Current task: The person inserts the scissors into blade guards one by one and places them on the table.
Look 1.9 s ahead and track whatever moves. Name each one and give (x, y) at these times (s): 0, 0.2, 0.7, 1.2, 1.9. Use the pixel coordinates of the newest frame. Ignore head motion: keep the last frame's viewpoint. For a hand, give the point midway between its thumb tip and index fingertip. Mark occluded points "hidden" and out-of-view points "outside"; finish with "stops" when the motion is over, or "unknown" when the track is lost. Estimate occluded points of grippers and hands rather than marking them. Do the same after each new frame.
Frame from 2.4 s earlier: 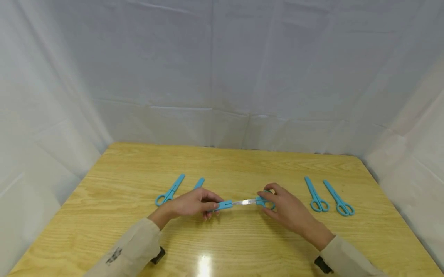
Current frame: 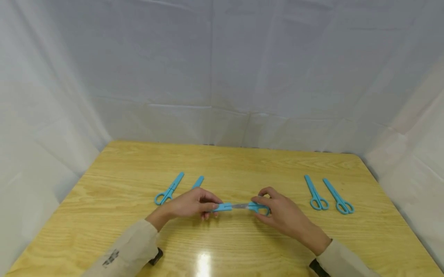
blue-handled scissors: (249, 206) (243, 208) (241, 210) (240, 210) (236, 216)
blue blade guard: (221, 207) (223, 209) (223, 211) (221, 212) (225, 216)
left hand: (215, 203) (217, 205) (217, 207) (217, 209) (220, 211)
right hand: (246, 207) (242, 208) (240, 209) (237, 210) (236, 216)

